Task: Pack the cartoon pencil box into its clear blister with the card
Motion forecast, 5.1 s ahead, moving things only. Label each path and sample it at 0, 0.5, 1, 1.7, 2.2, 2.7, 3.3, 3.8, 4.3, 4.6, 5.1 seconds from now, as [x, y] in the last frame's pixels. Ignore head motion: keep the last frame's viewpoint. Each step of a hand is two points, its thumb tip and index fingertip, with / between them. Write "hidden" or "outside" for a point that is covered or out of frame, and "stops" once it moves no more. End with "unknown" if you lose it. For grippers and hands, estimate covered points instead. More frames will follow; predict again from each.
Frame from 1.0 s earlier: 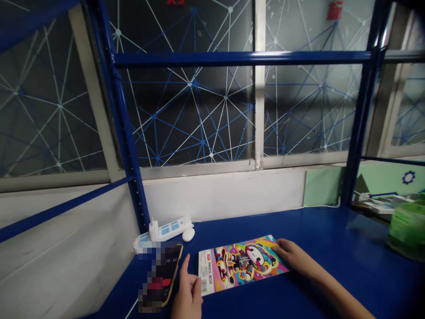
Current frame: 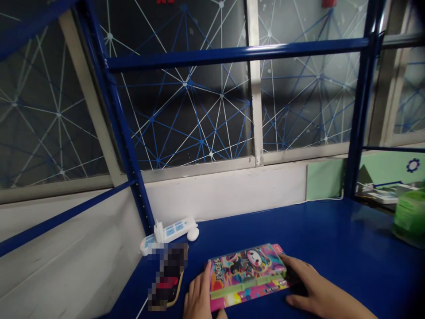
cartoon pencil box: [247, 269] [240, 263] [243, 263] [240, 264] [238, 264] [238, 264] [235, 247] [233, 248] [232, 248] [235, 248] [235, 246]
cartoon printed backing card: [251, 292] [243, 285] [245, 254] [247, 264] [287, 251] [306, 246] [309, 249] [251, 289] stops
clear plastic blister: [248, 272] [241, 264] [244, 263] [241, 264] [238, 265] [238, 265] [237, 249] stops
left hand: [213, 308]/[209, 264] [212, 278]/[202, 257] [202, 275]/[195, 266] [201, 278]/[200, 267] [205, 279]/[205, 265] [254, 278]/[243, 254] [231, 235]/[229, 245] [235, 256]/[234, 243] [237, 252]/[232, 241] [238, 250]/[229, 238] [232, 248]/[225, 233]
right hand: [292, 296]/[279, 257] [271, 271]/[275, 245] [283, 266]/[281, 254] outside/[210, 274] [268, 277]/[255, 255] [291, 261]/[277, 250] [308, 265]/[285, 248] outside/[217, 302] [252, 247]/[250, 238] [253, 258]/[249, 235] [253, 258]/[251, 233]

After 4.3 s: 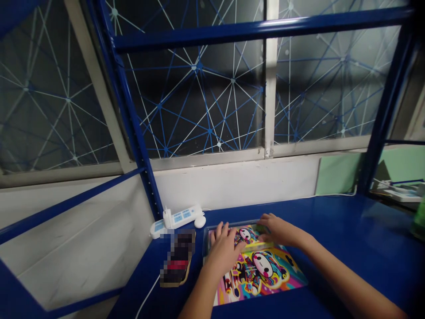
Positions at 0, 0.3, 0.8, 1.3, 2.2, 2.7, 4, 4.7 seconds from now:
cartoon pencil box: [242, 236] [245, 236] [244, 234] [244, 226] [257, 273] [261, 276] [266, 280] [266, 277]
left hand: [244, 240]/[238, 230] [245, 239]/[235, 227] [239, 236]/[231, 222] [232, 234]/[225, 224] [229, 301]/[228, 271] [228, 304]/[217, 255] [227, 280]/[219, 261] [235, 309]/[217, 252]
right hand: [258, 236]/[256, 227] [259, 246]/[255, 225] [259, 247]/[258, 223] [260, 231]/[255, 219] [289, 290]/[282, 272] [292, 287]/[284, 261] [294, 263]/[289, 256] [253, 270]/[253, 261]

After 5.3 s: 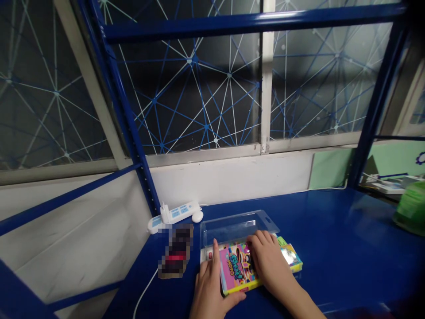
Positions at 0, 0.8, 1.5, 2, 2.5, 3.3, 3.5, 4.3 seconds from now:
cartoon pencil box: [256, 264] [259, 264] [259, 262] [260, 258] [257, 259] [237, 217] [235, 219] [243, 223]
cartoon printed backing card: [209, 254] [209, 254] [209, 254] [209, 254] [209, 254] [209, 254] [209, 254] [269, 259]
left hand: [235, 295]/[213, 242] [211, 276]/[223, 290] [212, 267]/[215, 252] [220, 276]/[218, 253] [215, 274]/[204, 250] [213, 232]/[210, 221] [214, 236]/[213, 227] [243, 223]/[240, 211]
right hand: [253, 246]/[246, 246] [309, 264]/[304, 254] [297, 268]/[289, 243] [291, 265]/[286, 249] [295, 266]/[292, 243] [259, 221]/[259, 219] [260, 226]/[258, 219] [260, 262]/[261, 257]

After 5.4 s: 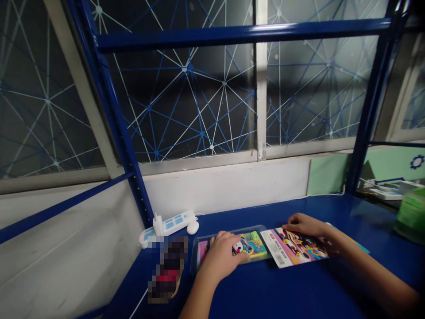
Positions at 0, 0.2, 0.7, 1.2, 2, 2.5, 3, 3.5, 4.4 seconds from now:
cartoon pencil box: [237, 248] [241, 258] stops
cartoon printed backing card: [312, 243] [310, 240] [312, 242] [317, 239] [312, 241] [302, 244] [302, 245] [316, 242] [310, 240]
clear plastic blister: [238, 249] [241, 258] stops
left hand: [250, 258]/[245, 239] [254, 263]/[249, 242] [255, 266]/[250, 248] [254, 266]/[251, 247] [262, 262]/[262, 250] [268, 264]/[262, 242] [268, 261]/[260, 241] stops
right hand: [281, 226]/[294, 235] [282, 226]/[291, 232] [285, 227]/[290, 229] [289, 224]/[295, 226] [285, 227]/[290, 229] [276, 229]/[281, 231] [271, 231]/[274, 232] [274, 232]/[276, 233] [270, 231]/[271, 229]

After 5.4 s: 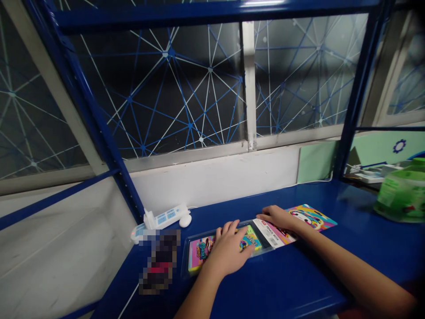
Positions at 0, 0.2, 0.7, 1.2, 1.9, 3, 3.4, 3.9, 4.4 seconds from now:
cartoon printed backing card: [295, 225] [294, 225] [293, 225] [291, 226] [291, 227] [275, 231] [275, 232] [262, 236] [232, 246]
left hand: [255, 246]/[250, 229] [264, 250]/[264, 236] [270, 253]/[272, 250] [269, 253]/[271, 246] [244, 243]/[235, 225] [251, 247]/[242, 223] [197, 249]/[187, 234] [176, 264]/[173, 254] [179, 266]/[176, 255]
right hand: [259, 219]/[261, 218] [258, 218]/[260, 218] [258, 219]/[259, 218] [255, 219]/[256, 216] [255, 222]/[256, 219] [239, 220]/[240, 214] [250, 245]/[249, 237] [222, 279]/[230, 244] [205, 296]/[202, 261]

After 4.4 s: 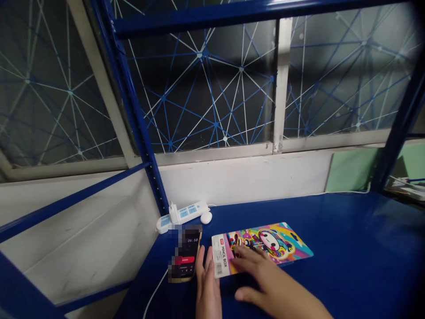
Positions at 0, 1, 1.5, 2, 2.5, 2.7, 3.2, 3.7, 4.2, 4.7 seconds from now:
cartoon pencil box: hidden hidden hidden hidden [265, 239] [274, 255] [267, 261] [270, 260] stops
cartoon printed backing card: [262, 248] [269, 253] [271, 261] [270, 263] [274, 257] [281, 264] [273, 280] [272, 284] stops
clear plastic blister: hidden hidden hidden hidden [266, 237] [276, 253] [268, 263] [270, 262] stops
left hand: [208, 259]/[201, 248] [223, 262]/[212, 250] [221, 263]/[215, 253] [221, 264]/[215, 253] [222, 264]/[216, 252] [226, 266]/[224, 254] [231, 276]/[227, 250] [241, 280]/[232, 253] [240, 280]/[232, 253] [239, 279]/[240, 258]
right hand: [236, 293]/[229, 258] [311, 249]/[306, 237] [314, 257]/[308, 250] [316, 258]/[308, 249] [317, 257]/[320, 255] [321, 260]/[327, 263] [307, 279]/[297, 249] [303, 277]/[297, 247] [306, 270]/[300, 253] [306, 271]/[301, 254]

